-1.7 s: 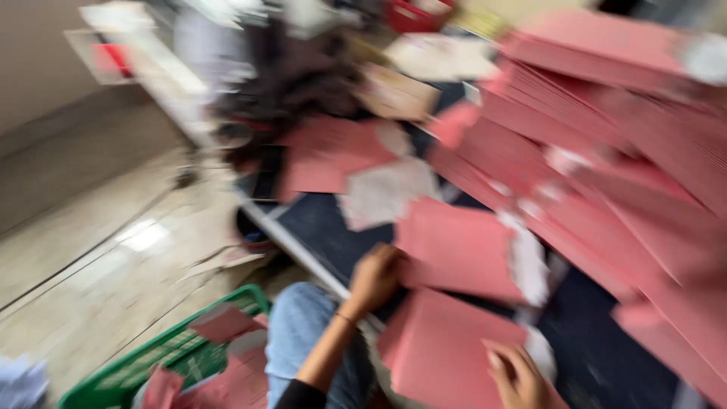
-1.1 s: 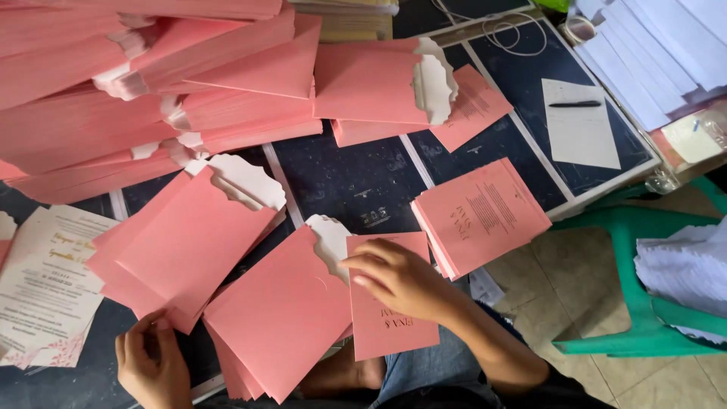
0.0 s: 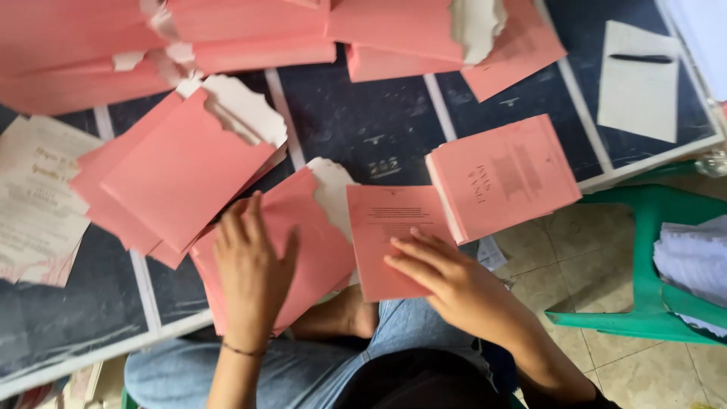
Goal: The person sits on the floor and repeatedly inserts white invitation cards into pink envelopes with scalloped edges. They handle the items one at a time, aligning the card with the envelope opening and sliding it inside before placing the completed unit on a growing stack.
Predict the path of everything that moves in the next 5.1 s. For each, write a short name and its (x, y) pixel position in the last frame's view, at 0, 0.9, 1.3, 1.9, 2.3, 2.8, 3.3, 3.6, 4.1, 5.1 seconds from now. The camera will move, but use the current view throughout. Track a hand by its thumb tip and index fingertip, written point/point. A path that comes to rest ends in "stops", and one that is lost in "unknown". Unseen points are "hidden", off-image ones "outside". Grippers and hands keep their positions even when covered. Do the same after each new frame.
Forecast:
pink scalloped envelope: (284, 244) (274, 245) (281, 246) (263, 257) (273, 254) (270, 254) (298, 211) (265, 221) (153, 176) (153, 176)
pink scalloped envelope: hidden hidden hidden hidden hidden hidden (323, 278) (323, 278) (323, 278) (168, 266)
pink-backed white invitation card: (400, 241) (458, 161) (402, 167) (398, 202) (383, 210) (352, 210) (363, 189) hidden hidden hidden
pink-backed white invitation card: (507, 176) (507, 176) (507, 176) (507, 176) (507, 176) (507, 176) (507, 176) (507, 176) (507, 172) (378, 135)
left hand: (294, 228)/(251, 196) (308, 227)/(274, 184) (312, 221)/(277, 181) (317, 229)/(274, 192) (333, 234)/(289, 190) (316, 251)/(263, 196) (228, 258)/(212, 231) (205, 268)/(206, 281) (271, 215)/(235, 175) (262, 203)/(203, 173)
right hand: (433, 283)/(392, 254) (502, 164)/(562, 109) (439, 166)/(477, 119) (441, 198)/(472, 147) (414, 210)/(443, 153) (390, 204)/(390, 154) (347, 234)/(364, 164) (386, 211)/(383, 165) (455, 209)/(480, 174) (431, 152)/(477, 103)

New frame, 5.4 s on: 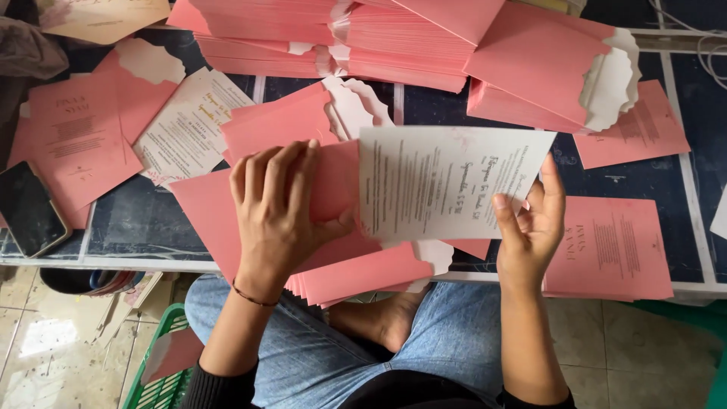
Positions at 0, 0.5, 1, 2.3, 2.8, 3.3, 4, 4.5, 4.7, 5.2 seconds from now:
pink scalloped envelope: (284, 210) (278, 222) (329, 239) (273, 141) stops
pink scalloped envelope: (369, 270) (369, 270) (369, 270) (369, 270) (369, 270) (364, 234) (343, 235) (383, 237) (396, 237) (425, 229)
pink-backed white invitation card: (452, 184) (477, 210) (444, 230) hidden hidden hidden hidden hidden hidden hidden
pink-backed white invitation card: (471, 245) (471, 245) (471, 245) (463, 194) (479, 172) (497, 239) (486, 233) (469, 238) (485, 233) (502, 227)
left hand: (352, 194)/(311, 146) (361, 221)/(316, 160) (401, 248)/(364, 179) (278, 184)/(253, 155) (407, 243)/(374, 192) (387, 218)/(380, 186) (394, 251)/(354, 189) (425, 249)/(390, 194) (409, 250)/(363, 189) (357, 233)/(346, 208)
right hand: (501, 199)/(551, 162) (533, 225)/(590, 188) (466, 245)/(501, 201) (438, 246)/(453, 204) (477, 222)/(470, 201) (588, 241)/(621, 196) (558, 239)/(581, 209) (491, 252)/(502, 215) (507, 247)/(523, 209) (464, 258)/(491, 205)

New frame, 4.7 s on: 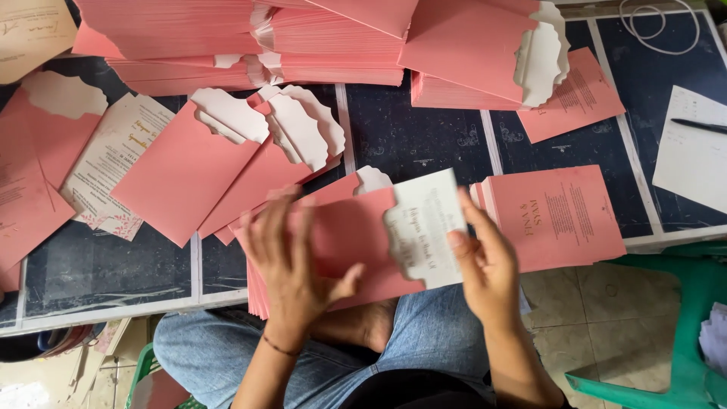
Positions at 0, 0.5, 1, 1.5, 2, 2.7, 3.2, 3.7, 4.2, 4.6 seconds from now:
pink scalloped envelope: (335, 250) (371, 233) (227, 138) (245, 156) stops
pink scalloped envelope: hidden hidden (326, 244) (326, 244) (326, 244) (350, 256) (293, 253) (278, 259) (318, 265) (368, 236)
pink-backed white invitation card: (557, 218) (557, 218) (557, 218) (561, 212) (496, 197) (487, 190) (453, 225) (424, 244) (379, 271) (412, 243)
left hand: (360, 256)/(301, 203) (308, 247)/(295, 222) (166, 194)/(137, 170) (363, 227)/(320, 185) (362, 208)/(324, 182) (373, 208)/(364, 191) (350, 203)/(328, 180) (340, 212)/(322, 196) (375, 223)/(364, 199) (308, 230)/(264, 194)
right hand: (456, 238)/(466, 197) (416, 256)/(437, 197) (490, 225)/(537, 194) (508, 235)/(522, 213) (564, 212)/(564, 188) (556, 202)/(611, 163) (532, 223)/(588, 188) (504, 231)/(545, 197) (428, 257)/(454, 216) (461, 230)/(483, 187)

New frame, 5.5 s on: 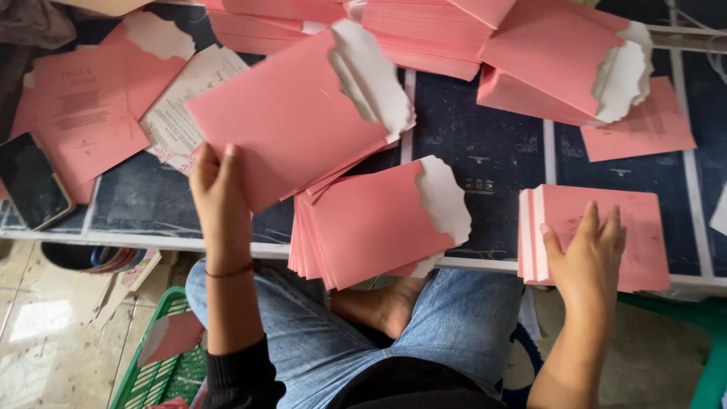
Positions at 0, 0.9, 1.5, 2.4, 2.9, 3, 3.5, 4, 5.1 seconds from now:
pink scalloped envelope: (386, 222) (386, 222) (377, 219) (424, 205) (385, 203) (386, 203) (392, 215) (411, 186) (444, 218)
pink-backed white invitation card: (604, 236) (599, 202) (527, 234) (608, 207) (539, 217) (536, 217) (505, 228) (566, 217) (501, 217)
left hand: (236, 148)/(235, 158) (415, 223)/(378, 171) (405, 185)/(386, 170) (469, 181)/(464, 156) (435, 181)/(427, 150) (436, 184)/(426, 152) (454, 193)/(447, 163) (351, 168)/(293, 119) (371, 211)/(372, 205)
right hand: (548, 229)/(594, 205) (667, 254)/(665, 221) (591, 235)/(619, 200) (662, 233)/outside (595, 230)/(655, 201) (594, 231)/(653, 200) (542, 237)/(583, 204) (593, 232)/(670, 196) (484, 247)/(516, 186)

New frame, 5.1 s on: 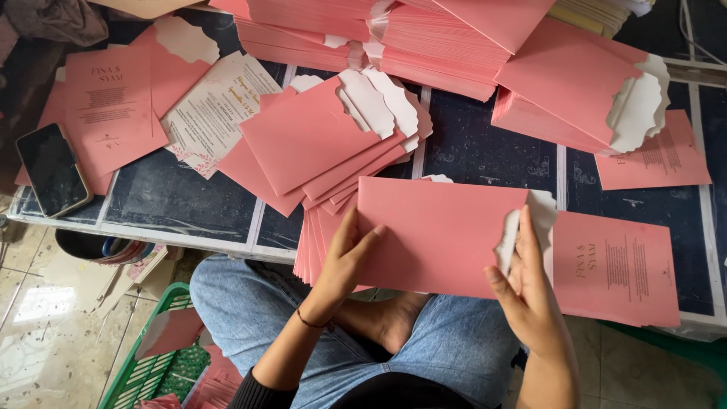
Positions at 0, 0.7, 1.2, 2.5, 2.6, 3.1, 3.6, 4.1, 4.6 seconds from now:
pink scalloped envelope: (452, 239) (347, 127) (347, 127) (347, 127) (347, 127) (347, 127) (347, 127) (347, 127) hidden
pink scalloped envelope: hidden (391, 234) (391, 234) (378, 231) (377, 233) (388, 243) (428, 239) (415, 211) (338, 122)
pink-backed white invitation card: (613, 269) (613, 269) (631, 252) (568, 255) (563, 257) (527, 253) (536, 246) (476, 205) hidden
left hand: (379, 225)/(380, 218) (353, 166)/(333, 127) (424, 213)/(396, 197) (443, 204)/(430, 175) (449, 210)/(437, 180) (453, 220)/(441, 189) (424, 224)/(373, 176) (344, 204)/(333, 174) (352, 189)/(310, 122)
right hand: (491, 270)/(526, 210) (544, 258)/(592, 238) (610, 279)/(615, 241) (618, 275)/(703, 241) (614, 275)/(693, 242) (552, 264)/(609, 226) (542, 255)/(580, 223) (499, 243)/(517, 199) (466, 249)/(478, 207)

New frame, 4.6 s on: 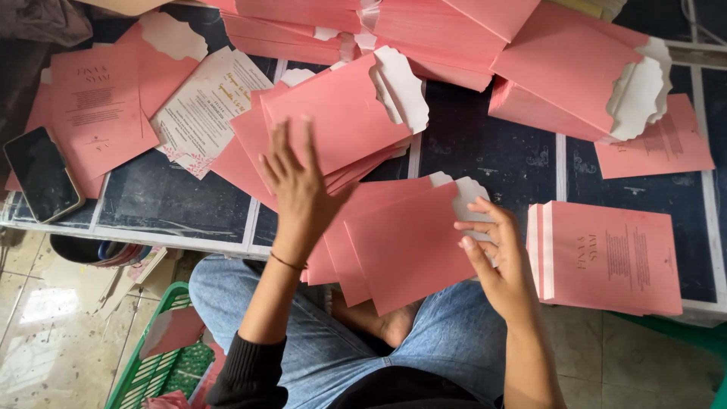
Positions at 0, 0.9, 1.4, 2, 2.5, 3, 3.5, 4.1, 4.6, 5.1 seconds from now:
pink scalloped envelope: (418, 244) (418, 244) (418, 244) (400, 242) (374, 244) (369, 243) (354, 236) (384, 230) (378, 220) (420, 210)
pink-backed white invitation card: (613, 258) (617, 250) (638, 211) (566, 195) (529, 199) (519, 196) (486, 228) (490, 238) (492, 232) (560, 227)
left hand: (350, 182)/(306, 115) (458, 228)/(423, 187) (422, 208)/(423, 184) (433, 241)/(421, 198) (402, 204)/(399, 202) (406, 215)/(400, 199) (399, 196)/(391, 183) (429, 203)/(427, 188) (435, 200)/(426, 181) (355, 200)/(317, 167)
right hand: (466, 242)/(478, 199) (549, 248)/(594, 232) (684, 270)/(701, 241) (624, 228)/(654, 202) (564, 220)/(617, 194) (559, 218)/(613, 195) (536, 245)/(582, 216) (520, 250)/(564, 216) (506, 257)/(551, 224) (564, 244)/(636, 204)

